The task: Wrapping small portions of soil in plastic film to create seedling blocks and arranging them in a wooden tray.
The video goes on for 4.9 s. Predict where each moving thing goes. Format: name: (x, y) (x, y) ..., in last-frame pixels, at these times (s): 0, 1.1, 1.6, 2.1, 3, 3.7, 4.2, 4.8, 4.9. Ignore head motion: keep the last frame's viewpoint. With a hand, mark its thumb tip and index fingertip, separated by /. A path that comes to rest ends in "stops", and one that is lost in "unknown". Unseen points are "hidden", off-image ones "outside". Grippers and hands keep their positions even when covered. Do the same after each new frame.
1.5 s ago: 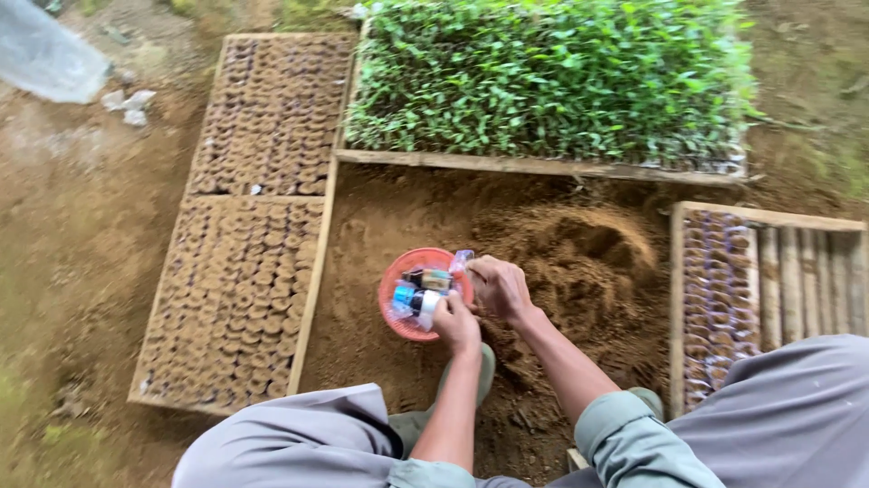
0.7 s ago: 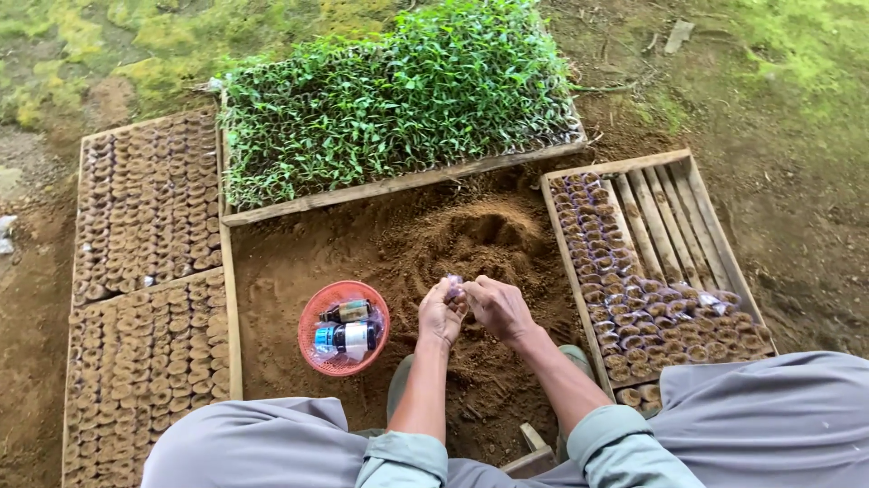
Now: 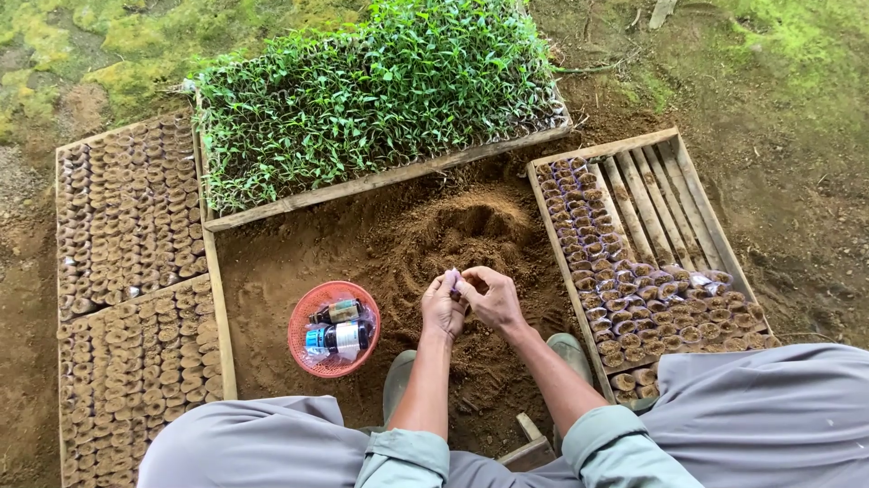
left hand: (449, 269)/(451, 273) (457, 281)/(459, 279) (460, 283)/(461, 280) (457, 282)/(457, 284) (455, 297)/(452, 297) (458, 298)/(458, 301) (438, 287)/(440, 291) stops
right hand: (458, 284)/(459, 276) (468, 282)/(468, 285) (464, 279)/(465, 274) (465, 285)/(461, 283) (461, 297)/(457, 295) (463, 292)/(457, 291) (465, 268)/(469, 249) (471, 286)/(470, 281) (468, 281)/(464, 277)

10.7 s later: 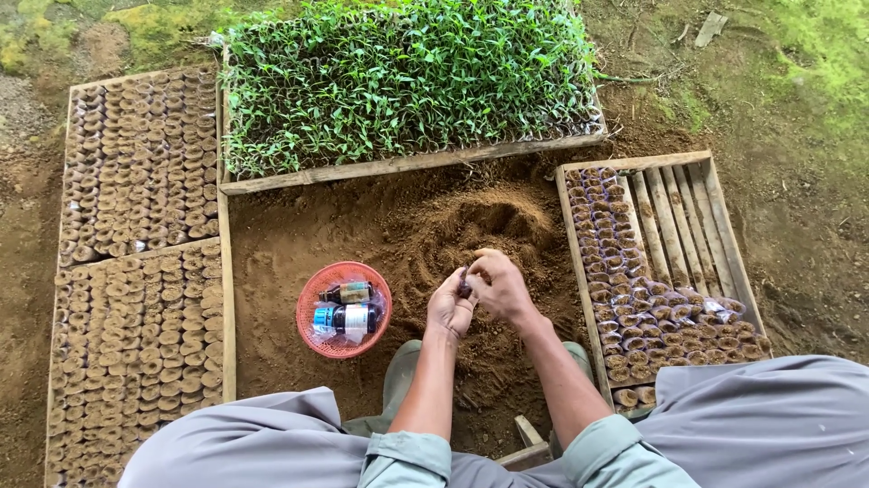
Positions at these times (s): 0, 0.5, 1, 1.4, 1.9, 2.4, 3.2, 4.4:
small plastic soil bag: (464, 283) (455, 281) (459, 279) (457, 280) (457, 280) (464, 279) (446, 278) (449, 279)
left hand: (456, 273)/(461, 269) (441, 272)/(454, 268) (440, 270)/(449, 261) (442, 270)/(452, 262) (441, 269)/(453, 263) (454, 271)/(464, 268) (430, 273)/(443, 267) (437, 269)/(449, 266)
right hand: (470, 279)/(470, 274) (494, 285)/(495, 269) (484, 272)/(480, 267) (475, 273)/(466, 264) (471, 271)/(461, 257) (469, 273)/(463, 269) (467, 301)/(472, 275) (465, 276)/(445, 270)

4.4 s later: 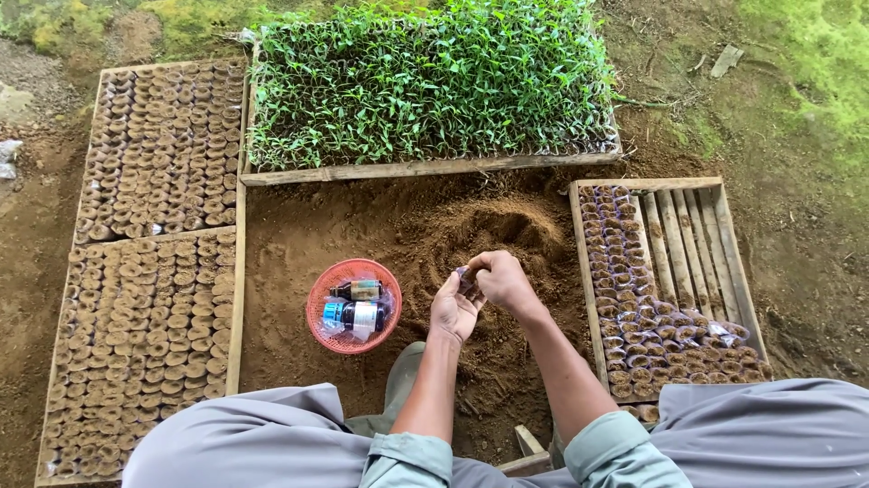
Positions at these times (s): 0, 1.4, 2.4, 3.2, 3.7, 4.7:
right hand: (482, 277)/(463, 270) (474, 281)/(471, 288) (478, 270)/(487, 275) (483, 275)/(485, 275) (486, 264)/(498, 258) (483, 271)/(477, 264)

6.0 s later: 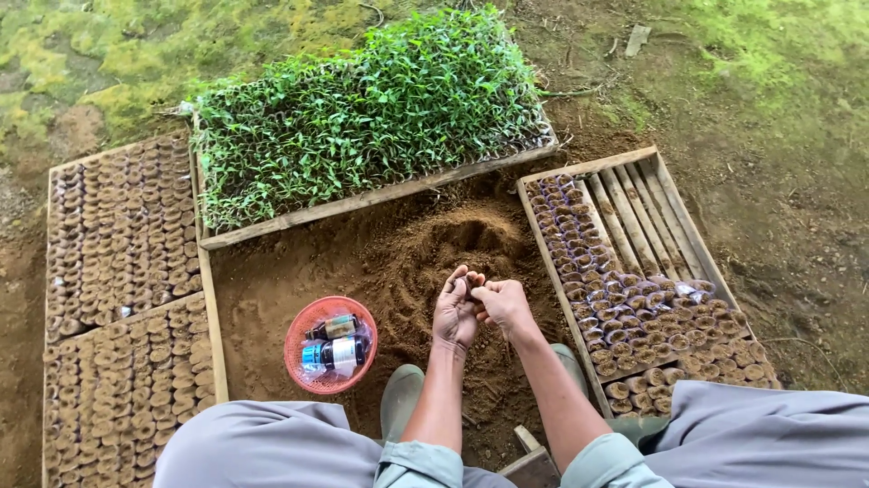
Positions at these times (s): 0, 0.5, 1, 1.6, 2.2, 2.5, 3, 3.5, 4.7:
small plastic soil bag: (472, 289) (480, 289) (492, 301) (525, 293) (650, 248) (647, 247) (640, 239) (640, 235) (656, 224)
left hand: (459, 280)/(462, 268) (465, 280)/(467, 267) (475, 277)/(488, 287) (510, 286)/(507, 288) (591, 266)/(586, 257) (609, 256)/(620, 240) (609, 254)/(626, 240) (601, 254)/(622, 228) (598, 257)/(621, 231)
right hand: (473, 290)/(476, 301) (480, 289)/(483, 288) (498, 295)/(495, 295) (523, 294)/(517, 294) (634, 263)/(628, 258) (634, 265)/(629, 262) (623, 259)/(615, 258) (620, 259)/(609, 254) (641, 246)/(632, 237)

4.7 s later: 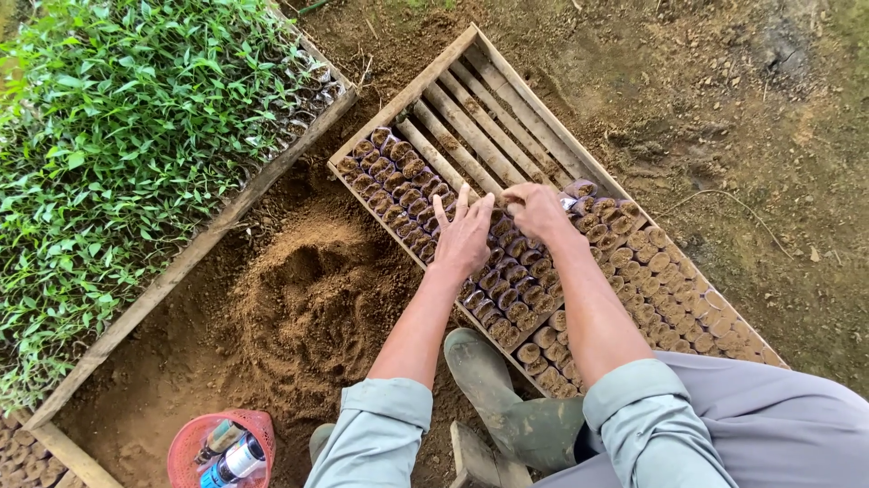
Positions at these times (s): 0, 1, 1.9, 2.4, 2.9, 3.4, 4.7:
small plastic soil bag: hidden hidden (536, 205) (527, 188) (482, 199) stops
left hand: (471, 244)/(487, 194) (476, 250)/(485, 203) (481, 232)/(491, 194) (470, 225)/(481, 193) (455, 229)/(475, 193) (458, 224)/(476, 194) (460, 219)/(474, 196)
right hand: (513, 208)/(500, 197) (507, 216)/(490, 216) (545, 203)/(541, 198) (532, 185)/(528, 182) (494, 197)/(485, 204) (488, 198)/(477, 200) (483, 197)/(474, 209)

